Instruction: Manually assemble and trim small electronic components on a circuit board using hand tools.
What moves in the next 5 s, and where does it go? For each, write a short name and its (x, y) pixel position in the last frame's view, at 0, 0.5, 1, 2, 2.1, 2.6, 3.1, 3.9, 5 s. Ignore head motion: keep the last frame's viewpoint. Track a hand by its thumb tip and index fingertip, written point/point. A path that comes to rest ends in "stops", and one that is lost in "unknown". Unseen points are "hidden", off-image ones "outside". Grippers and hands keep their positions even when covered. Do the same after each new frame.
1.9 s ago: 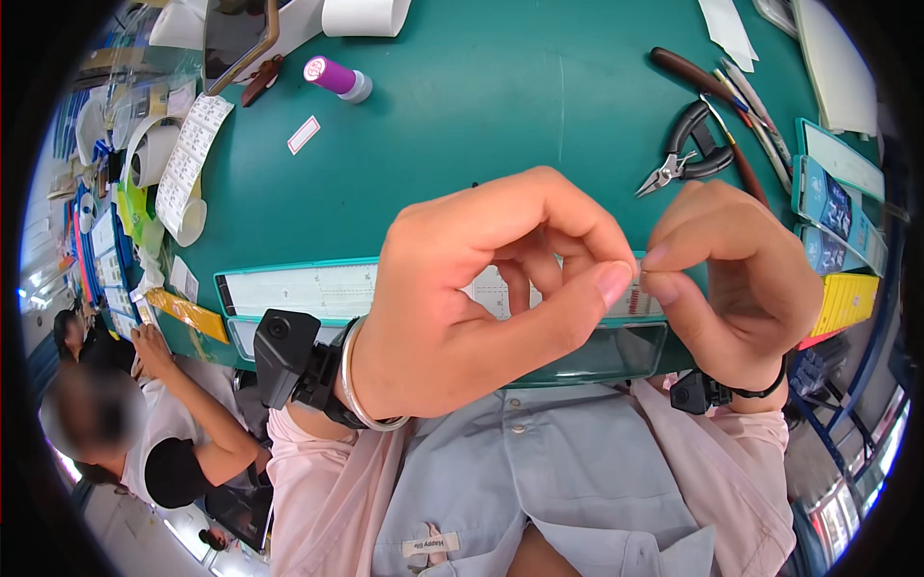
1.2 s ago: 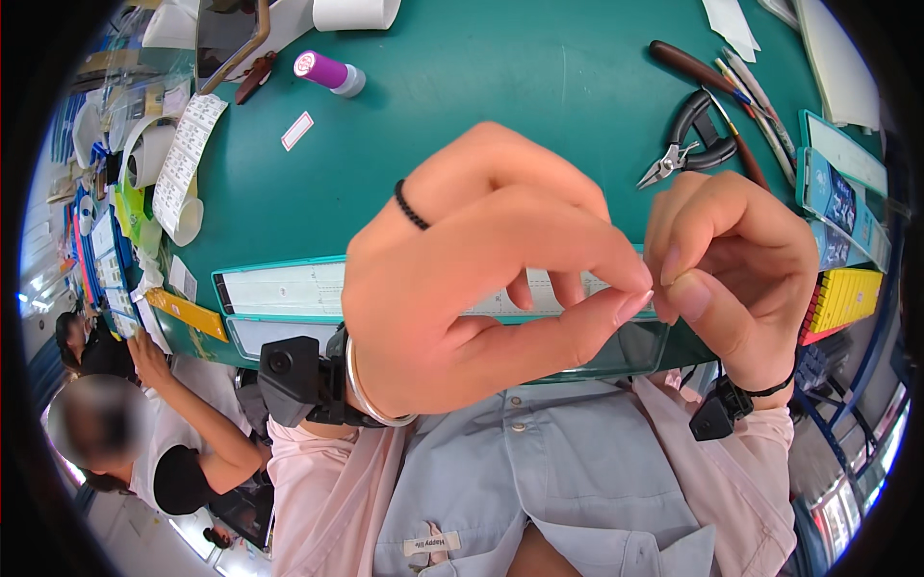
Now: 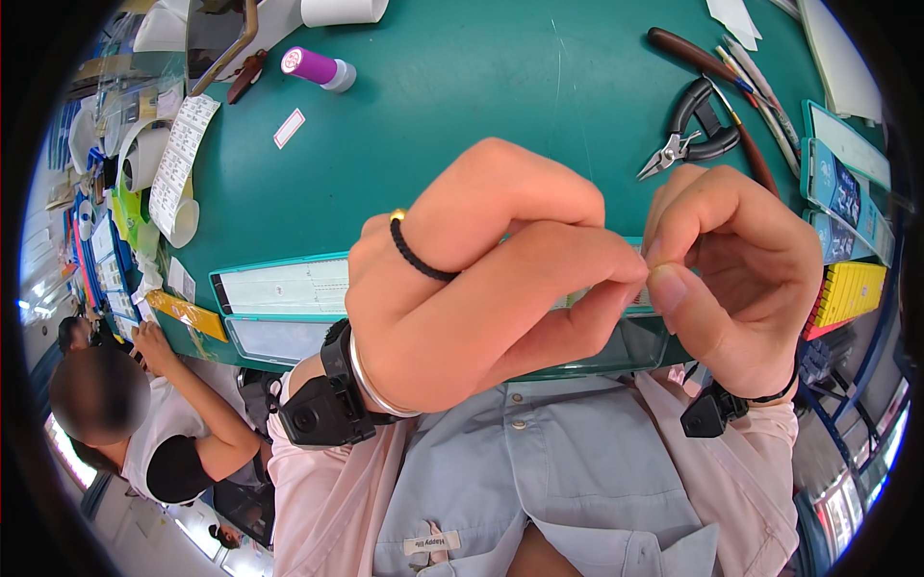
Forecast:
black-handled small pliers: (687, 136) (687, 136) (687, 136) (687, 136) (687, 136) (687, 136) (687, 136) (687, 136) (712, 151)
thin clear line: (648, 268) (645, 258) (656, 261) (658, 269) (659, 272) (657, 274) (657, 268) (658, 264) (491, 181)
left hand: (571, 256)/(617, 250) (580, 250)/(624, 235) (575, 250)/(630, 241) (596, 263)/(614, 241) (595, 264)/(617, 244) (596, 264)/(616, 245) (597, 262)/(616, 246) (591, 257)/(626, 249) (462, 188)/(460, 171)
right hand: (659, 287)/(664, 257) (660, 278)/(667, 250) (664, 283)/(669, 247) (674, 263)/(681, 245) (675, 265)/(680, 250) (678, 256)/(686, 234) (667, 279)/(663, 242) (663, 286)/(639, 244) (746, 165)/(722, 122)

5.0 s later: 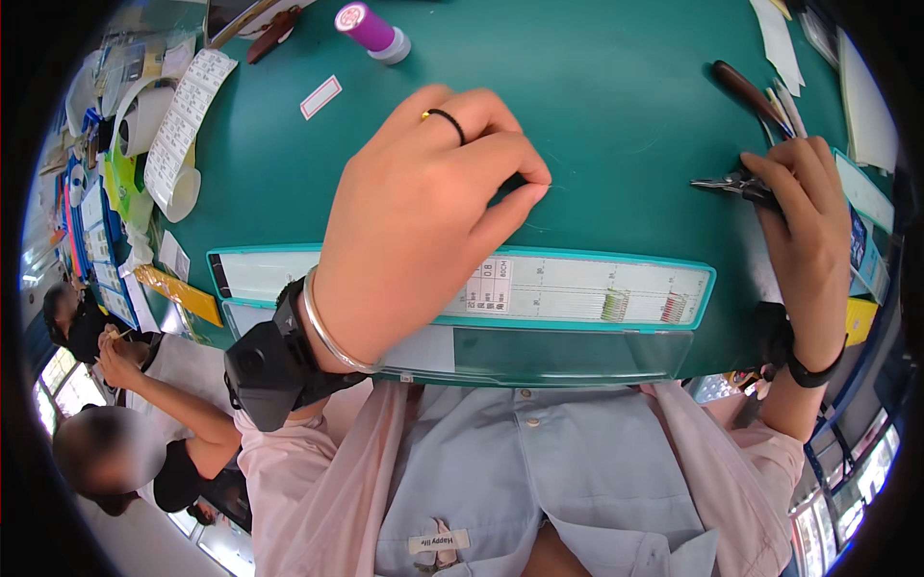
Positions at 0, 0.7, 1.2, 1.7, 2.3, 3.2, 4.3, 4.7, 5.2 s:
black-handled small pliers: (752, 188) (770, 169) (806, 182) (818, 215) (777, 212) (783, 212) (807, 226) (816, 230) (825, 223)
thin clear line: (552, 186) (518, 196) (490, 206) (665, 202) hidden hidden hidden hidden hidden
left hand: (518, 188)/(521, 171) (385, 224)/(389, 185) (470, 208)/(437, 204) (658, 204)/(648, 190) (601, 269)/(620, 189) (584, 179)/(634, 136) (605, 101)/(644, 103) (691, 212)/(727, 214) (682, 220)/(715, 212)
right hand: (778, 205)/(768, 164) (793, 168)/(771, 143) (842, 187)/(807, 155) (836, 204)/(819, 164) (769, 209)/(780, 135) (771, 208)/(788, 161) (801, 224)/(815, 177) (813, 224)/(826, 179) (830, 219)/(835, 179)

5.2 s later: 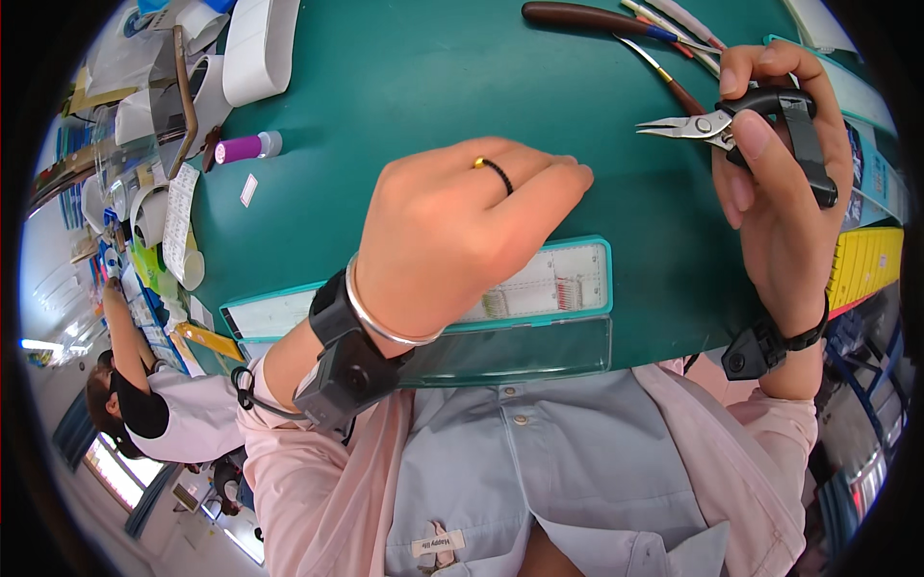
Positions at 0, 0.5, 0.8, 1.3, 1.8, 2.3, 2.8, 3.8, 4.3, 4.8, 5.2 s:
black-handled small pliers: (748, 127) (703, 173) (693, 155) (668, 171) (668, 176) (678, 168) (668, 170) (664, 169) (662, 169) stops
left hand: (541, 197)/(567, 175) (535, 306)/(560, 202) (531, 292)/(568, 191) (519, 273)/(565, 189) (514, 268)/(553, 192) (536, 272)/(561, 201) (521, 270)/(563, 198) (499, 262)/(564, 197) (496, 261)/(564, 196) stops
right hand: (748, 117)/(747, 60) (683, 174)/(725, 134) (676, 152)/(722, 141) (648, 188)/(699, 159) (656, 185)/(703, 165) (669, 169)/(717, 150) (657, 183)/(709, 158) (656, 182)/(703, 155) (655, 183)/(702, 153) (655, 186)/(700, 157) (655, 189)/(700, 163)

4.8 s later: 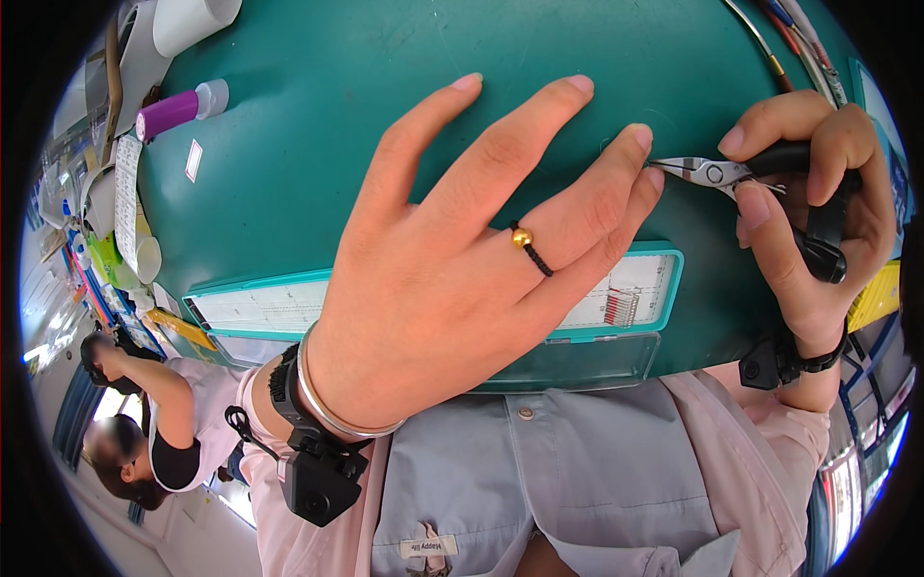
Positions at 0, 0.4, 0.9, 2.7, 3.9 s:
right hand: (749, 196)/(810, 185) (750, 201)/(811, 193) (754, 191)/(816, 196) (754, 199)/(825, 211) (743, 189)/(816, 197)

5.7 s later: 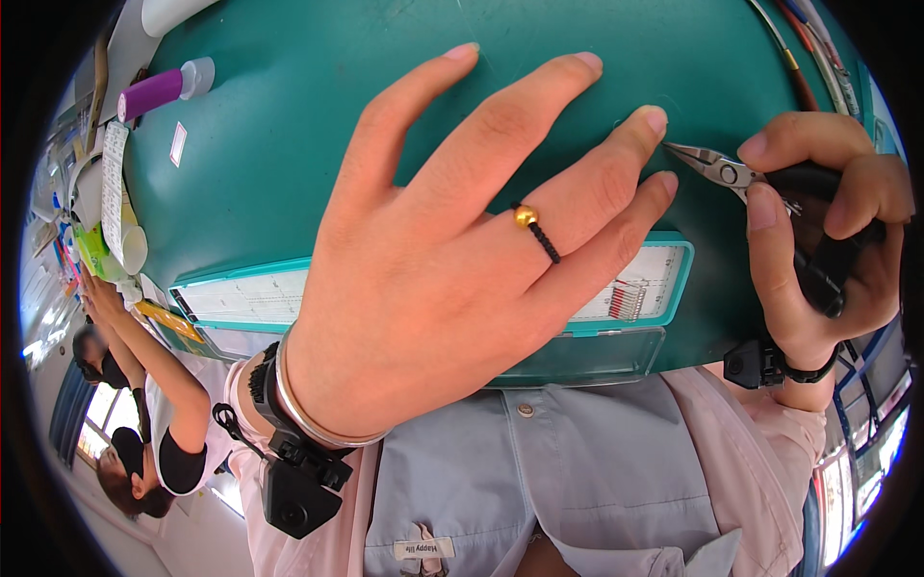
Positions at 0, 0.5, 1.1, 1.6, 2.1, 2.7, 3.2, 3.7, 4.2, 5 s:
black-handled small pliers: (772, 195) (760, 211) (753, 231) (756, 237) (750, 236) (745, 235) (753, 226) (770, 199) (832, 221) (858, 278)
thin clear line: (664, 141) (664, 141) (660, 164) (656, 182) (647, 191) (659, 167) (663, 174) (648, 148) (615, 140) hidden
right hand: (752, 189)/(825, 212) (735, 196)/(812, 230) (722, 213)/(795, 252) (729, 212)/(797, 262) (721, 221)/(793, 267) (721, 226)/(783, 269) (731, 213)/(793, 256) (760, 178)/(815, 212) (830, 205)/(869, 216) (824, 274)/(845, 259)

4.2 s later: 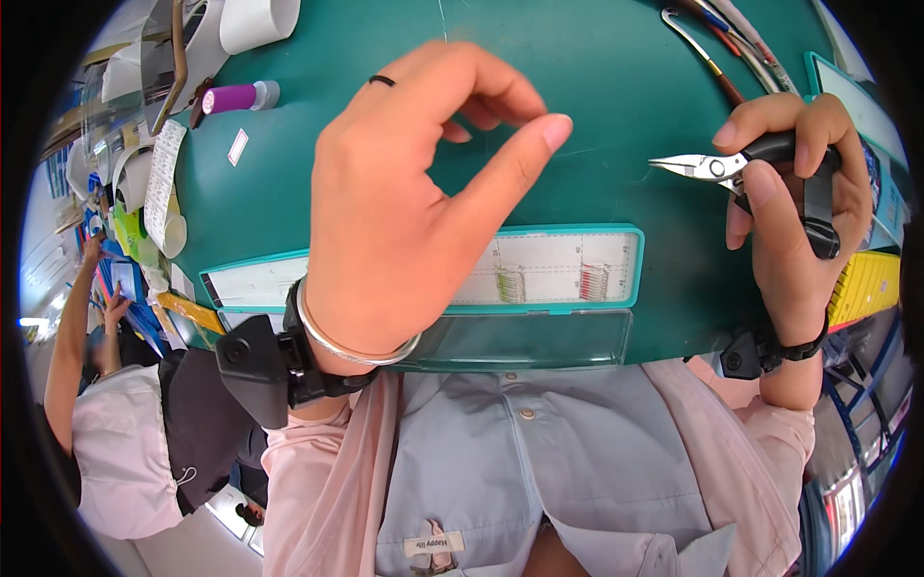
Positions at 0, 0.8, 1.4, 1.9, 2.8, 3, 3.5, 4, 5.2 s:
black-handled small pliers: (756, 173) (794, 214) (691, 215) (679, 193) (651, 174) (672, 175) (701, 204) (698, 228) (711, 222)
thin clear line: (575, 151) hidden hidden hidden hidden (536, 150) (560, 186) (561, 207) (582, 203)
left hand: (545, 139)/(524, 117) (516, 242)/(509, 218) (478, 267)/(468, 244) (540, 209)/(507, 157) (509, 160)/(475, 137) (482, 169)/(456, 150) (479, 198)/(474, 172) (479, 213)/(472, 191) (488, 222)/(493, 208)
right hand: (749, 159)/(795, 159) (757, 218)/(774, 199) (638, 217)/(653, 209) (572, 190)/(567, 158) (550, 172)/(550, 141) (539, 177)/(527, 145) (565, 222)/(565, 193) (553, 236)/(550, 205) (578, 221)/(588, 158)

